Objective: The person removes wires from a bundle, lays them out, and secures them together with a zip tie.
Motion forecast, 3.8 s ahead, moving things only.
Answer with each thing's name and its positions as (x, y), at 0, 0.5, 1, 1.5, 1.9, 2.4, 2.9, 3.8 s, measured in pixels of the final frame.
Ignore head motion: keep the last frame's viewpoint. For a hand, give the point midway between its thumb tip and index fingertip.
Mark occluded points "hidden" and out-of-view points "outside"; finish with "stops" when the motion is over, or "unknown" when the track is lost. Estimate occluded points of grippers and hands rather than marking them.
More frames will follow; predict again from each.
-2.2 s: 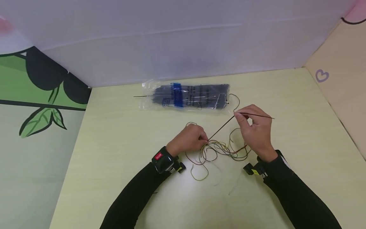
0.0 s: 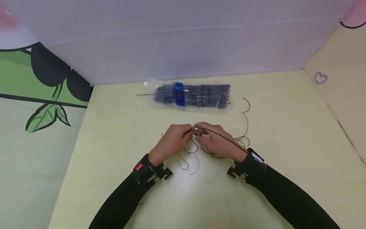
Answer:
bunch of thin colored wires: (198, 134) (200, 137) (203, 132) (207, 130) (209, 132) (207, 130) (207, 131) (209, 135)
black zip tie: (221, 135) (195, 172) (193, 162) (178, 168) (166, 173) (152, 165) (154, 168) (152, 171)
left hand: (188, 133) (183, 136) (171, 132) (171, 132) (172, 137) (168, 128) (169, 129) (167, 131)
right hand: (189, 133) (198, 141) (219, 135) (227, 131) (231, 132) (231, 132) (231, 133) (238, 138)

